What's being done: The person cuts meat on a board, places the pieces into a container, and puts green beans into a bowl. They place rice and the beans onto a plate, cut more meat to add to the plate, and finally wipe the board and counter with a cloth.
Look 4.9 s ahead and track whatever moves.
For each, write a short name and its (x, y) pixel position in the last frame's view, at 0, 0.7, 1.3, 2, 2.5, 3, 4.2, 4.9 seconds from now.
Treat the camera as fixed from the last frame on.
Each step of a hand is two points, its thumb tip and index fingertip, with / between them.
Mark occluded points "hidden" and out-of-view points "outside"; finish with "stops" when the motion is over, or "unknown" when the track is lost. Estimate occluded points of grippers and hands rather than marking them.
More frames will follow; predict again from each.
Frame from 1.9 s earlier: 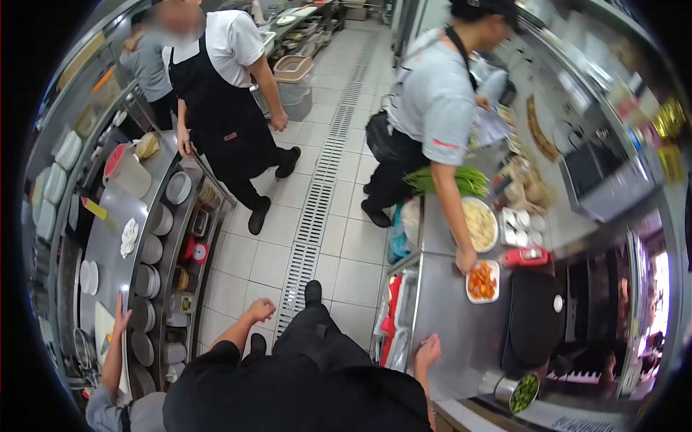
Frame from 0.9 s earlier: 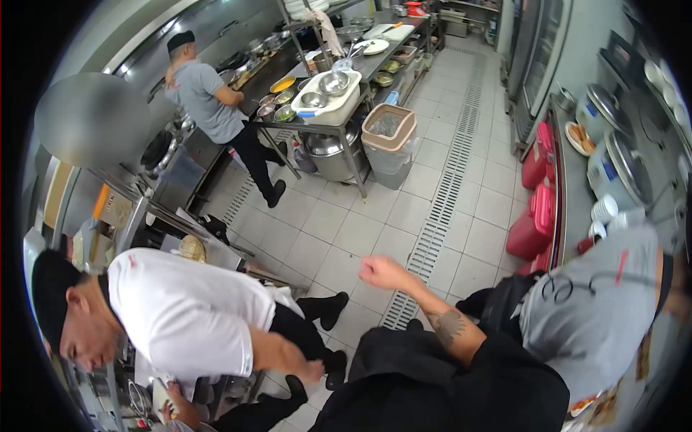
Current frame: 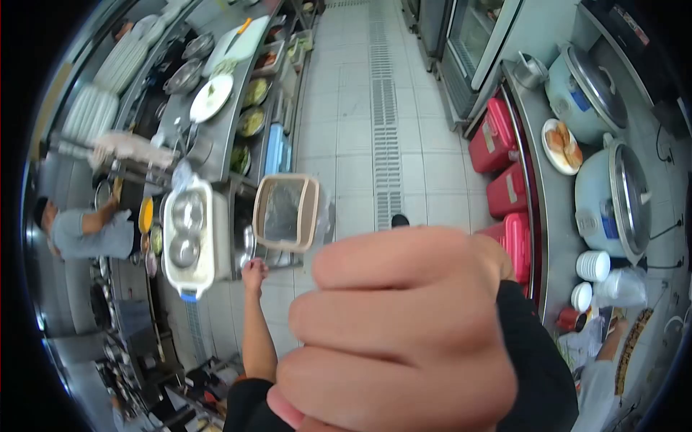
knife with orange handle: (238, 35) (238, 35) (238, 35) (238, 35) (234, 41) (236, 35) (241, 19) (255, 36)
left hand: (258, 257)/(261, 258) (248, 113)/(245, 116) (229, 103)/(229, 109) (245, 119)/(249, 124) (250, 198)/(249, 209) (233, 60)/(225, 63) (362, 71)/(364, 73) (328, 96)/(329, 98)
right hand: (299, 370)/(325, 360) (288, 22)/(296, 16) (264, 26)/(269, 22) (216, 50)/(215, 52) (239, 28)/(237, 28) (243, 24)/(238, 27) (246, 17)/(241, 21) (260, 34)/(258, 37)

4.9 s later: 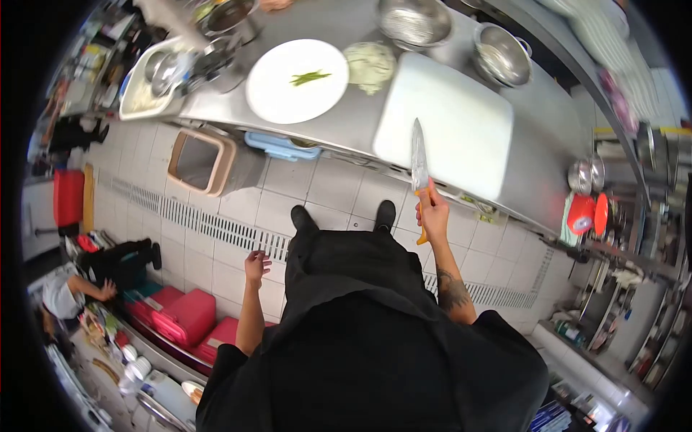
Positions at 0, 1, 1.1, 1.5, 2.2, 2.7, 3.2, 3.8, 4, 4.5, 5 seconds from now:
knife with orange handle: (419, 177) (227, 168) (236, 173) (261, 190) (441, 138) (445, 127) stops
left hand: (261, 251)/(264, 251) (280, 334)/(284, 335) (274, 328)/(277, 328) (237, 292)/(240, 291) (239, 211)/(243, 213) (250, 166)/(247, 159) outside outside outside outside outside
right hand: (423, 189)/(428, 178) (226, 177)/(220, 172) (236, 184)/(229, 178) (247, 203)/(250, 192) (455, 171)/(461, 156) (553, 130)/(558, 125) (551, 36)/(565, 28) (564, 31)/(573, 29) unknown

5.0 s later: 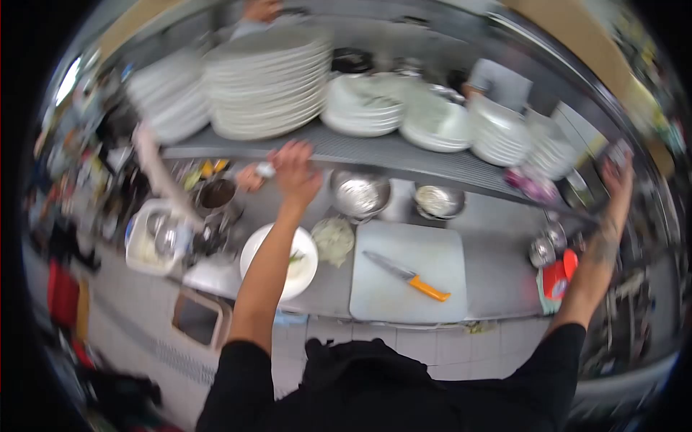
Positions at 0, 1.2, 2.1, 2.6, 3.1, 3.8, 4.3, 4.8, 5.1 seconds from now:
white paper order ticket: (620, 153) (621, 217) hidden hidden hidden hidden hidden hidden hidden
right hand: (625, 150)/(617, 150) (616, 215)/(611, 218) unknown

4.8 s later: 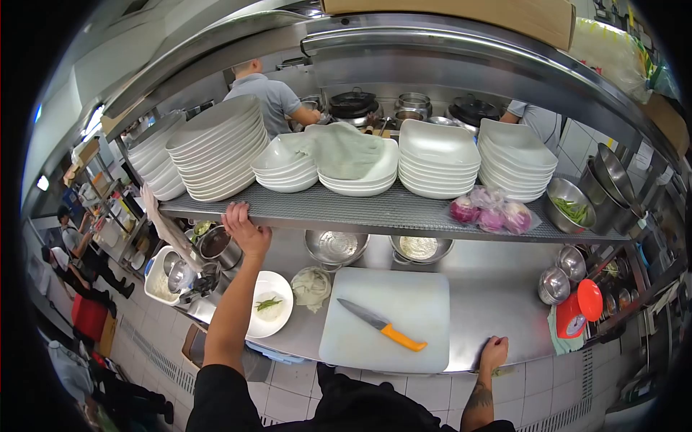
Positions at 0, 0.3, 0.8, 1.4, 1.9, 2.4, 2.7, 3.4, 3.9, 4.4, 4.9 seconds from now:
knife with orange handle: (382, 325) (382, 325) (382, 325) (382, 325) (382, 325) (382, 325) (382, 325) (382, 325) (382, 326) (397, 349) (398, 350)
left hand: (259, 220)/(246, 202) (260, 220)/(246, 202) (261, 219)/(246, 202) (261, 219)/(246, 201) (260, 220)/(246, 202) (262, 216)/(248, 201) (262, 217)/(248, 201) (282, 258)/(268, 242) (329, 255)/(333, 261) (323, 258)/(324, 260) (320, 249)/(319, 253)
right hand: (498, 335)/(497, 342) (498, 336)/(497, 341) (499, 336)/(498, 342) (498, 336)/(497, 342) (498, 335)/(497, 341) (496, 335)/(496, 341) (496, 336)/(496, 341) (464, 332)/(464, 334) (389, 339)/(397, 331) (394, 363)/(398, 369) (395, 360)/(399, 365)

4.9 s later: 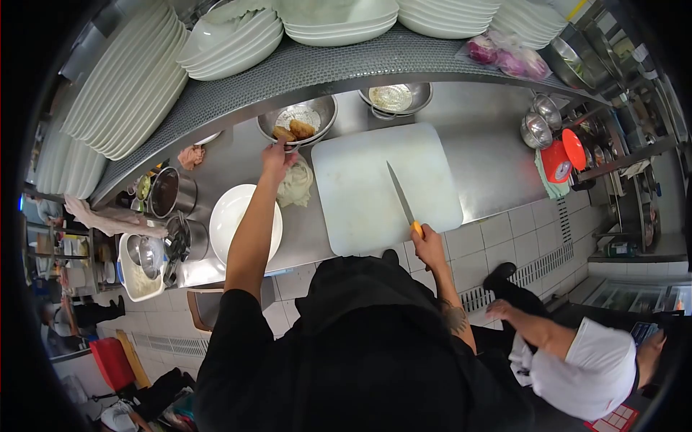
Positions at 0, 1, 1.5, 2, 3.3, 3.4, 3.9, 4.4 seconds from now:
knife with orange handle: (410, 215) (421, 211) (425, 210) (423, 210) (438, 240) (422, 245) (441, 227) (405, 230)
steel colander with handles: (297, 120) (354, 181) (351, 152) (283, 115) (290, 114) stops
piece of golden fried meat: (283, 133) (346, 194) (351, 197) (351, 197) (352, 199) (352, 200) (366, 217) (362, 218)
piece of golden fried meat: (302, 129) (364, 186) (389, 177) stops
left hand: (285, 135)/(285, 139) (324, 191)/(313, 202) (324, 184)/(314, 186) (263, 121)/(266, 127) (342, 190)/(346, 178) (338, 197)/(345, 182) (366, 229)/(354, 210) (361, 230)/(351, 216)
right hand: (414, 228)/(419, 232) (420, 224)/(417, 233) (423, 220)/(418, 227) (422, 221)/(417, 228) (444, 259)/(450, 263) (438, 263)/(444, 265) (444, 244)/(449, 242) (415, 245)/(420, 240)

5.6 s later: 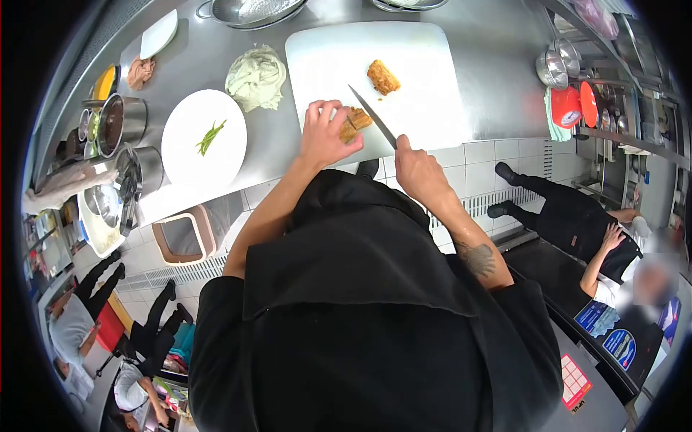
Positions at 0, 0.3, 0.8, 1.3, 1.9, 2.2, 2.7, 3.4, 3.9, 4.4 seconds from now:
knife with orange handle: (387, 133) (371, 129) (375, 126) (352, 140) (411, 138) (407, 153) (403, 148) (438, 159) (447, 172) (459, 166)
piece of golden fried meat: (355, 122) (359, 120) (356, 122) (352, 122) (365, 115) (369, 120) (357, 123) (359, 116) (325, 88) (325, 88)
piece of golden fried meat: (383, 78) (383, 78) (383, 78) (383, 78) (383, 78) (383, 78) (383, 78) (383, 78) (383, 78) (418, 105)
left hand: (356, 131)/(349, 111) (357, 127)/(357, 112) (344, 137)/(334, 119) (340, 142)/(337, 126) (370, 124)/(363, 95) (371, 126)/(367, 102) (353, 141)/(352, 105) (346, 120)/(369, 106) (364, 81)/(398, 59) (407, 124)/(421, 108)
right hand: (404, 158)/(405, 150) (390, 154)/(392, 148) (394, 152)/(394, 145) (378, 167)/(379, 162) (415, 163)/(423, 163) (419, 172)/(424, 171) (422, 166)/(425, 162) (442, 177)/(448, 180) (448, 190)/(451, 193) (460, 184)/(463, 189)

